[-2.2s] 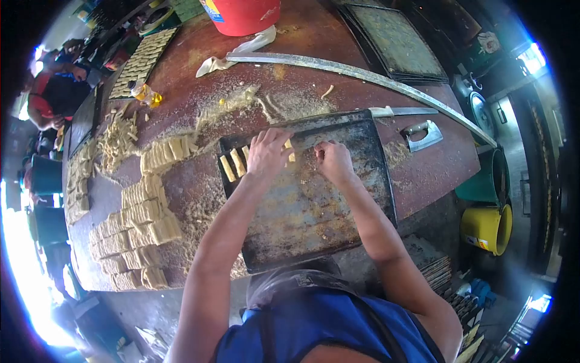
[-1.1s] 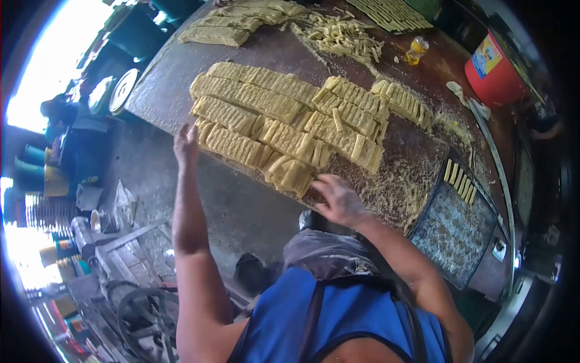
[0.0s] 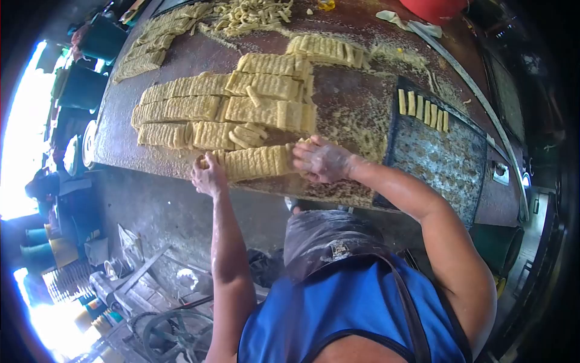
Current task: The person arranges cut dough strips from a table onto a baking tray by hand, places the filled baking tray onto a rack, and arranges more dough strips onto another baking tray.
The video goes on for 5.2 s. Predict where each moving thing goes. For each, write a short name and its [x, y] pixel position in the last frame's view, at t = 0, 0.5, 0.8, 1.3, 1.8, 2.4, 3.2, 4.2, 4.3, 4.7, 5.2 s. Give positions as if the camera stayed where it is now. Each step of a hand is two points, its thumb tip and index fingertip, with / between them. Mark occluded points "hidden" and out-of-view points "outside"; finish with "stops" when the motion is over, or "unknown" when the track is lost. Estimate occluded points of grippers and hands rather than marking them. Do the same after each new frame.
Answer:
long row of cut dough strips: [256, 162] [297, 157] [260, 163] [256, 163] [279, 160] stops
handful of dough strips: hidden [340, 151] [342, 147] [340, 150] [452, 125] [457, 127] [460, 130] [460, 130] [458, 129] [462, 133] [463, 134]
left hand: [208, 153]/[200, 158] [288, 146]/[278, 136] [336, 169]/[333, 142] [335, 170]/[330, 148] [430, 131]/[430, 121] [454, 138]/[457, 127] [450, 135]/[452, 128] [460, 141]/[459, 129] [459, 142]/[458, 132] [459, 138]/[457, 131] [460, 126]/[457, 123]
right hand: [305, 177]/[297, 161] [354, 146]/[368, 148] [345, 144]/[358, 150] [345, 154]/[351, 147] [455, 126]/[456, 124] [460, 129]/[466, 126] [464, 127]/[468, 124] [461, 131]/[469, 127] [461, 130]/[468, 125] [467, 135]/[472, 126] [474, 138]/[475, 132]

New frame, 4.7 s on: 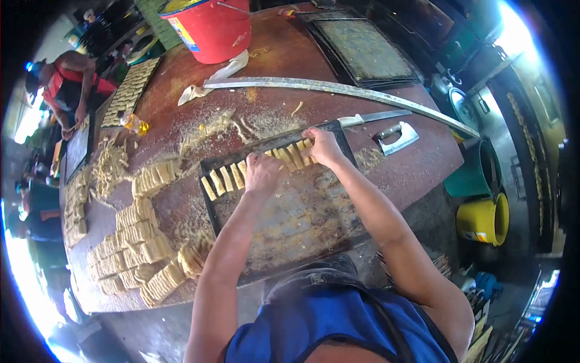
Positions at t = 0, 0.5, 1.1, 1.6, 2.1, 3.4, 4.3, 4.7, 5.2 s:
handful of dough strips: hidden hidden hidden [190, 250] [207, 234] [334, 142] [332, 143] [327, 145] [327, 145]
left hand: [285, 170]/[281, 164] [263, 168]/[259, 166] [123, 188]/[120, 184] [184, 275]/[174, 260] [164, 258]/[159, 250] [327, 160]/[323, 145] [314, 166]/[310, 146] [198, 231]/[195, 222] [225, 227]/[219, 209]
right hand: [301, 152]/[304, 136] [314, 146]/[314, 138] [256, 182]/[259, 175] [181, 261]/[196, 256] [202, 241]/[204, 228] [337, 138]/[339, 133] [332, 148]/[336, 135] [219, 211]/[223, 201] [238, 210]/[242, 197]

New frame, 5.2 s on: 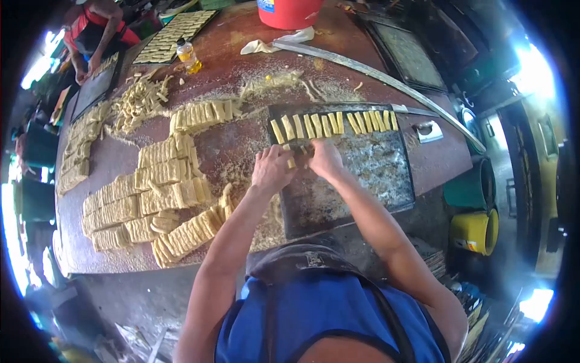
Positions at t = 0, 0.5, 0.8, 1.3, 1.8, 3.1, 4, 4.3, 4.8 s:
long row of cut dough strips: [188, 236] [188, 236] [176, 243] [176, 242] [181, 240] [186, 236] stops
handful of dough strips: hidden hidden [231, 209] [225, 205] [286, 170] [316, 156] [310, 153] [316, 155] [329, 153]
left hand: [294, 171]/[291, 152] [236, 180]/[229, 169] [207, 217]/[198, 201] [222, 226]/[209, 205] [234, 205]/[227, 193] [301, 170]/[295, 160] [313, 174]/[309, 163] [315, 169]/[309, 156] [328, 169]/[326, 155]
right hand: [305, 158]/[309, 148] [259, 115]/[256, 112] [240, 207]/[258, 203] [223, 210]/[242, 205] [285, 175]/[283, 161] [320, 157]/[326, 148] [313, 147]/[317, 146] [323, 147]/[329, 146] [339, 147]/[342, 141]

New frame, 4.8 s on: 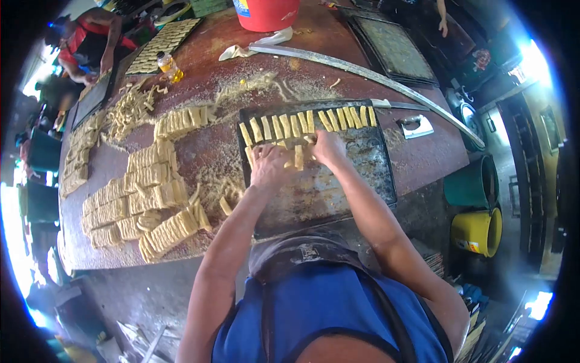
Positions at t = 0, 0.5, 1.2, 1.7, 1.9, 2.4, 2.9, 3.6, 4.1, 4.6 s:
single dough strip: hidden hidden hidden hidden hidden hidden [191, 198] [322, 144] stops
left hand: [293, 169]/[291, 155] [304, 167]/[299, 150] [219, 198]/[213, 191] [191, 196]/[187, 189] [212, 186]/[215, 185] [203, 212]/[199, 207] [192, 217]/[188, 216] [210, 208]/[204, 198] [192, 246]/[184, 242] [190, 204]/[186, 201]
right hand: [307, 147]/[313, 140] [311, 143]/[309, 141] [312, 137]/[312, 136] [220, 209]/[228, 201] [222, 190]/[225, 187] [283, 179]/[284, 175] [195, 189]/[187, 188] [323, 142]/[326, 140] [304, 131]/[305, 128] [205, 221]/[203, 201]

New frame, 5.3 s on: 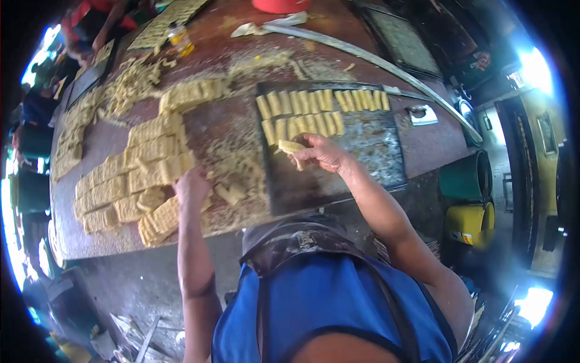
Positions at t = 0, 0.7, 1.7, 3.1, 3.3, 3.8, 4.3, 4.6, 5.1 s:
long row of cut dough strips: [163, 219] [163, 219] [163, 219] [163, 219] [163, 219] [163, 219] [181, 209] [184, 210] [195, 198]
handful of dough strips: [292, 151] [356, 122] [368, 123] [353, 125] [355, 125] [366, 123] [352, 124] stops
left hand: [210, 180]/[203, 174] [351, 119]/[346, 111] [367, 137]/[364, 123] [318, 146]/[314, 140] [367, 159]/[361, 144] [370, 142]/[364, 120] [165, 218]/[147, 203] [158, 240]/[140, 216] [177, 231]/[157, 208]
right hand: [297, 154]/[291, 146] [363, 116]/[365, 116] [374, 120]/[373, 119] [373, 117]/[370, 114] [371, 115]/[370, 113] [384, 110]/[383, 112] [231, 154]/[230, 152] [194, 193]/[206, 193] [196, 185]/[211, 173]

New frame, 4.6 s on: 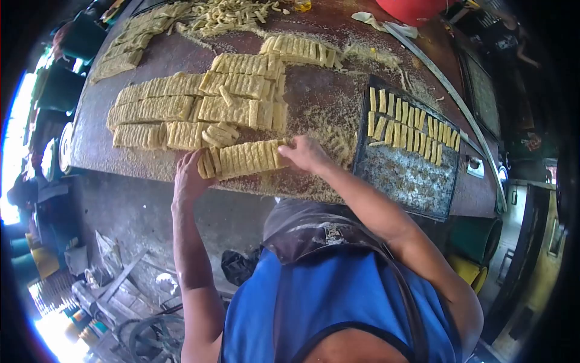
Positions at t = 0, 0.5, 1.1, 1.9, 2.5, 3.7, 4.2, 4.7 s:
long row of cut dough strips: [245, 159] [264, 151] [247, 156] stops
handful of dough strips: hidden [305, 134] [443, 152] [454, 159] [457, 163] [450, 158] stops
left hand: [213, 181]/[201, 149] [240, 179]/[228, 148] [367, 148]/[364, 132] [446, 169]/[450, 157] [450, 174]/[448, 165] [356, 137]/[357, 129] [323, 144]/[322, 136] [380, 132]/[379, 126]
right hand: [280, 148]/[290, 153] [292, 141]/[305, 136] [438, 152]/[438, 143] [456, 159]/[457, 157] [459, 160]/[459, 162] [413, 161]/[413, 162] [368, 161]/[372, 155] [382, 151]/[379, 144]

